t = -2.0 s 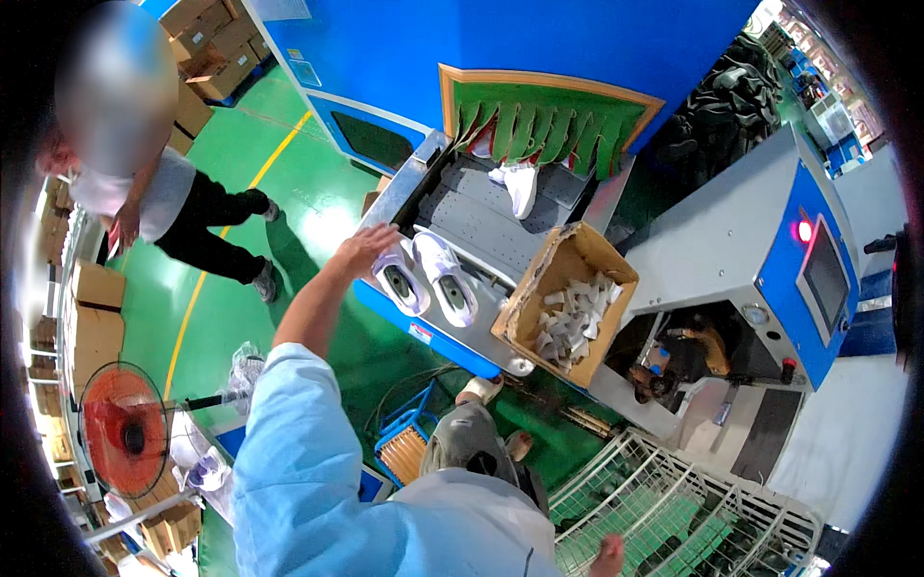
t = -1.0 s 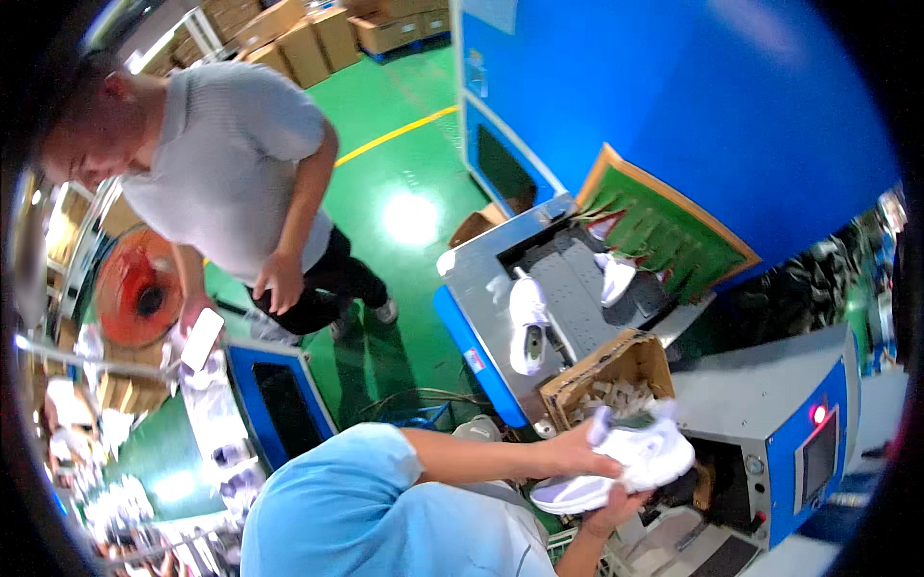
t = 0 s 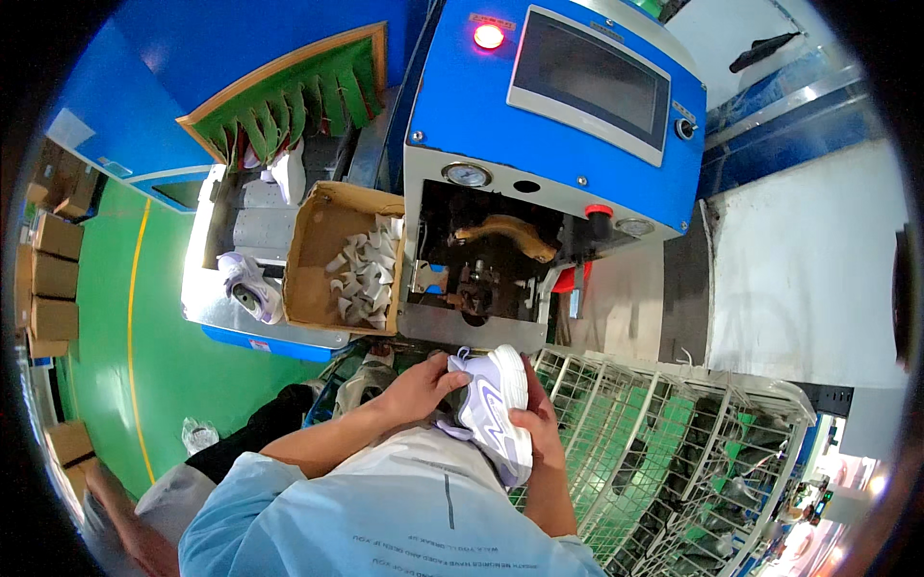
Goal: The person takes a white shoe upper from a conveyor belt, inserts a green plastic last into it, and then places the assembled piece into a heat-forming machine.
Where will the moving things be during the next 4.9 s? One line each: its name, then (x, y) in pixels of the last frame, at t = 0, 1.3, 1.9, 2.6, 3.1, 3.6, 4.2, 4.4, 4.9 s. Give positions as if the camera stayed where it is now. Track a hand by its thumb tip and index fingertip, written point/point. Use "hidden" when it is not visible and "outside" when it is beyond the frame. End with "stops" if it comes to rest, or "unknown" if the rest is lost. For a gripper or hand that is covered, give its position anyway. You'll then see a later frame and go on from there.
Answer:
white and lavender sneaker: (491, 411) (514, 285) (507, 302) (423, 374) (399, 378) (194, 275) (205, 300) stops
white and lavender sneaker: (251, 287) (251, 287) (251, 287) (251, 287) (251, 287) (251, 287) (251, 283) (240, 259) (393, 359)
green plastic shoe last: hidden hidden hidden (501, 319) (734, 421) hidden hidden hidden hidden
green plastic shoe last: (247, 299) (247, 299) (247, 299) (247, 299) (247, 299) (247, 299) (263, 297) (223, 261) (327, 328)
left hand: (465, 378)/(452, 366) (462, 308)/(460, 319) (448, 324)/(451, 329) (396, 351)/(401, 352) (345, 370)/(342, 354) (183, 320)/(179, 306) (260, 294)/(262, 286) (241, 290)/(226, 275) (328, 379)/(341, 363)
right hand: (512, 413)/(519, 358) (494, 272)/(535, 240) (490, 325)/(531, 295) (494, 353)/(519, 323) (740, 423)/(738, 418) (747, 397)/(749, 396) (472, 387)/(479, 373) (415, 373)/(431, 342) (405, 328)/(384, 323)

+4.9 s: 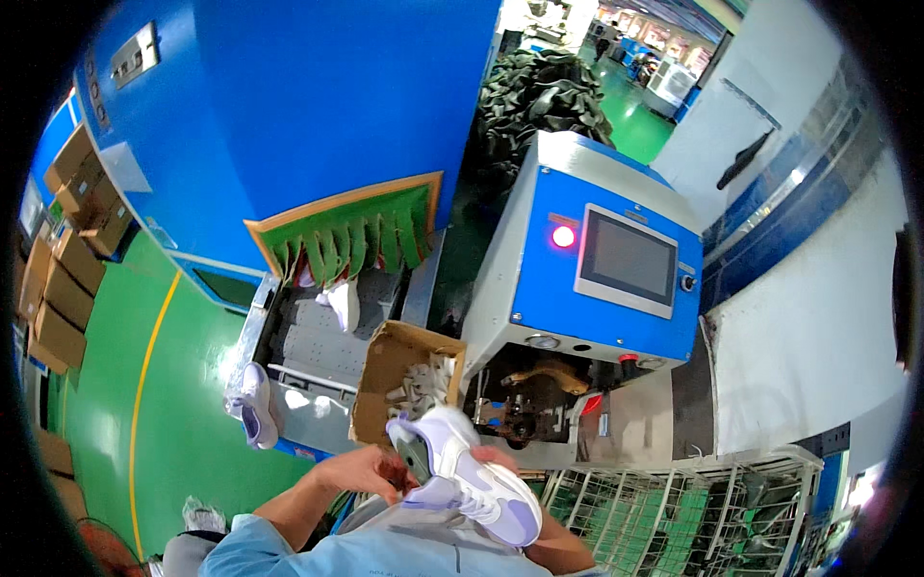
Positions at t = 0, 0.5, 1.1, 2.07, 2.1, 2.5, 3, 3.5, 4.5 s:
white and lavender sneaker: (256, 405) (256, 405) (256, 405) (256, 405) (256, 405) (256, 405) (256, 405) (248, 411) (233, 421)
white and lavender sneaker: (465, 476) (530, 502) (556, 467) (561, 380) (567, 380) (525, 487) (467, 490) (469, 488) (268, 409)
green plastic shoe last: (413, 452) hidden hidden hidden hidden (539, 426) (539, 449) (726, 540) hidden
left hand: (407, 492)/(414, 479) (491, 463)/(497, 478) (502, 461)/(500, 453) (432, 419)/(433, 431) (436, 420)/(437, 433) (511, 457)/(528, 489) (450, 473)/(453, 478) (436, 472)/(433, 469) (284, 445)/(274, 445)
right hand: (473, 452)/(449, 448) (540, 501)/(544, 458) (564, 465)/(572, 429) (543, 409)/(567, 378) (544, 409)/(569, 380) (535, 509)/(550, 481) (526, 467)/(545, 447) (724, 539)/(733, 540) (573, 478)/(575, 464)

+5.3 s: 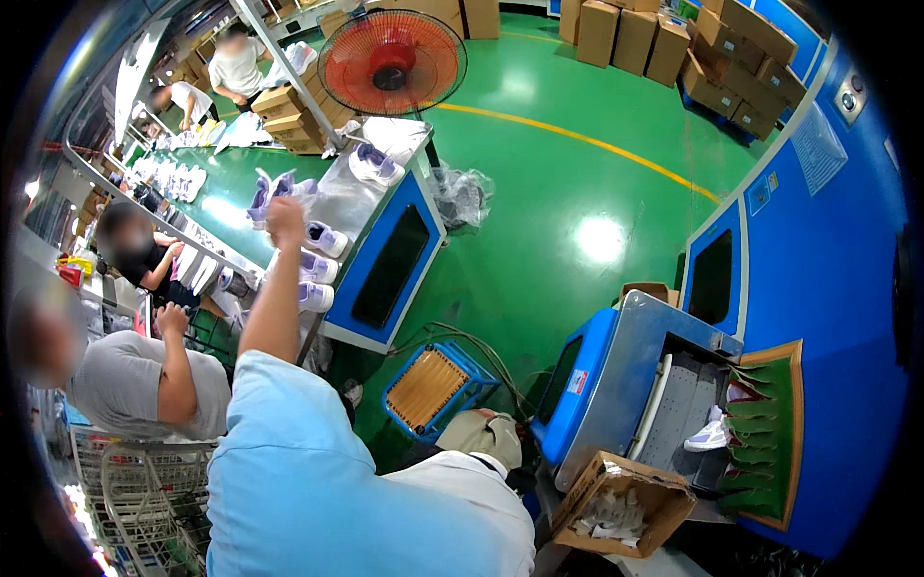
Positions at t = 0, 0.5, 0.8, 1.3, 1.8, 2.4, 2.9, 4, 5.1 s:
white and lavender sneaker: (710, 431) (710, 431) (708, 426) (692, 506) outside outside outside outside (535, 537)
left hand: (308, 202)/(305, 209) (664, 437)/(660, 409) (692, 456)/(697, 421) (643, 502)/(667, 479) (587, 570)/(582, 555) outside outside (560, 568)/(553, 558) (570, 536)/(565, 533)

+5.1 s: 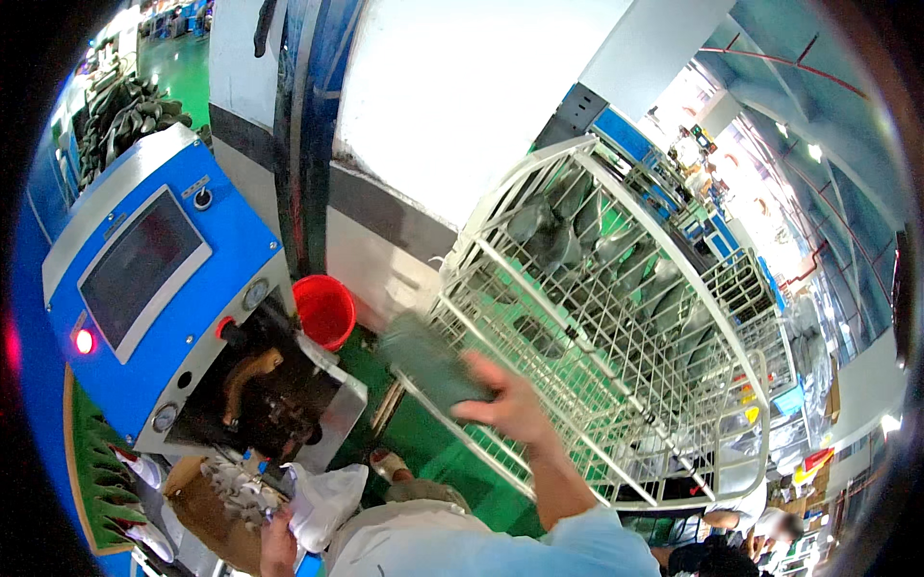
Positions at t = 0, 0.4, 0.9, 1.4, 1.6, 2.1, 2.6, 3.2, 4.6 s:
white and lavender sneaker: (323, 503) (359, 479) outside outside stops
white and lavender sneaker: (149, 541) (149, 541) (149, 541) (149, 541) (149, 546) (169, 550) (298, 511) (353, 475) (295, 419)
green plastic shoe last: (433, 366) (598, 282) hidden hidden hidden hidden hidden hidden hidden
left hand: (289, 511)/(294, 499) (328, 501)/(330, 492) outside (193, 558)/(177, 564) (162, 531)/(153, 543) (211, 559)/(198, 542) (314, 518)/(320, 520) (327, 470)/(331, 469) (290, 469)/(298, 468)
right hand: (464, 411)/(469, 359) (605, 278)/(604, 277) (428, 305)/(427, 292) (185, 414)/(166, 368) (185, 418)/(165, 366) (212, 509)/(180, 456) (302, 474)/(299, 488) (369, 456)/(338, 416) (304, 412)/(295, 370)

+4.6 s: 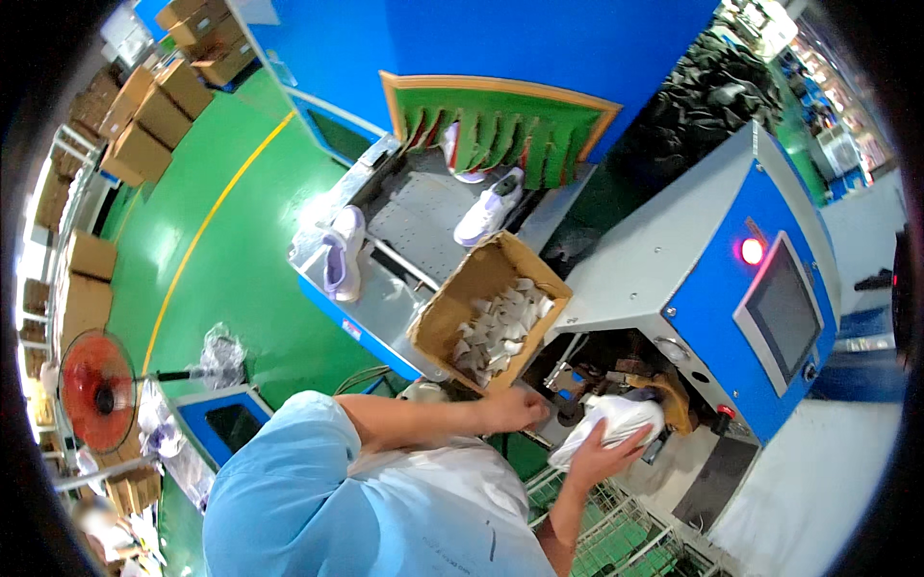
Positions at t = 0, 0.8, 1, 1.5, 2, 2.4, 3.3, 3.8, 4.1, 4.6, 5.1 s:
white and lavender sneaker: (609, 428) (525, 458) (552, 506) (555, 530) (423, 308) (344, 265) hidden hidden hidden hidden hidden
white and lavender sneaker: (489, 209) (489, 209) (489, 209) (489, 209) (489, 209) (489, 209) (489, 209) (491, 223) (455, 221) (573, 386) (591, 480)
green plastic shoe last: hidden (592, 469) outside outside hidden hidden hidden hidden hidden hidden hidden
green plastic shoe last: (505, 186) hidden hidden hidden hidden hidden hidden (499, 201) (469, 184) (572, 349) (606, 454)
left hand: (554, 412)/(541, 405) (506, 474)/(488, 456) (500, 478)/(499, 461) (514, 491)/(517, 471) (346, 330)/(359, 315) (346, 295)/(335, 294) (253, 403)/(249, 402) (497, 242)/(483, 217) (457, 230)/(453, 218) (551, 385)/(528, 338) (532, 411)/(529, 423)
right hand: (604, 424)/(649, 425) (574, 484)/(598, 471) outside outside outside (616, 493)/(623, 482) (665, 373)/(695, 350) (655, 353)/(704, 341) (646, 347)/(697, 339) (546, 411)/(635, 381) (606, 486)/(605, 451)

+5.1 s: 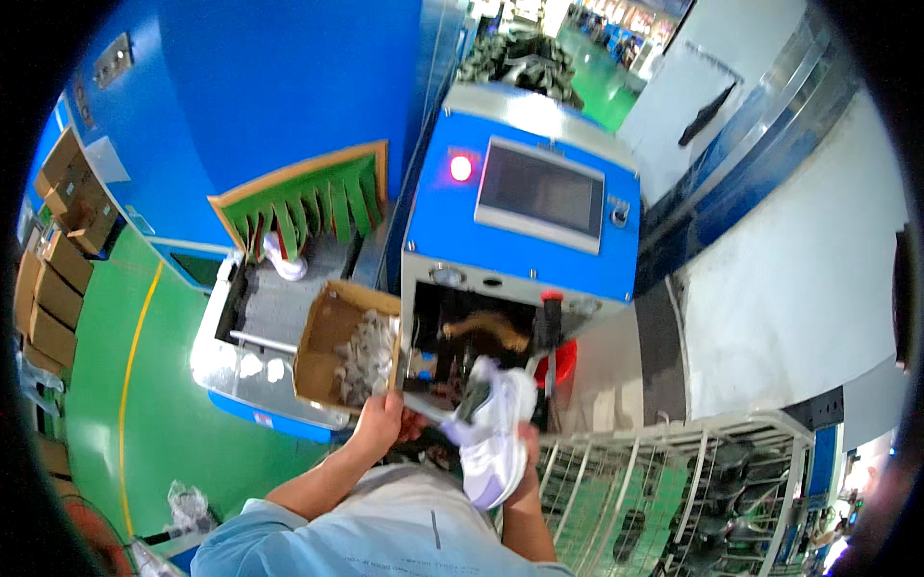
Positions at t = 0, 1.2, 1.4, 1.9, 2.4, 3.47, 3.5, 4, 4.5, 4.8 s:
white and lavender sneaker: (494, 433) (489, 370) (488, 369) (451, 443) (395, 438) (291, 343) (281, 336) (234, 368) stops
white and lavender sneaker: (284, 257) (284, 257) (284, 257) (284, 257) (284, 257) (284, 257) (284, 257) (284, 257) (286, 297) (341, 353)
green plastic shoe last: (475, 397) hidden hidden (479, 378) (474, 413) hidden hidden hidden hidden hidden
left hand: (407, 402)/(415, 415) (436, 405)/(437, 421) (370, 378)/(379, 399) (438, 407)/(455, 447) (386, 409)/(392, 414) (239, 359)/(255, 356) (239, 358)/(247, 356) (286, 325)/(268, 315) (277, 304)/(282, 305) (310, 374)/(320, 359)
right hand: (512, 431)/(498, 405) (477, 365)/(512, 334) (480, 365)/(514, 332) (441, 480)/(462, 438) (463, 454)/(501, 430) (690, 548)/(697, 548) (672, 526)/(680, 522) (442, 290)/(471, 261) (436, 306)/(466, 272) (336, 377)/(389, 310)

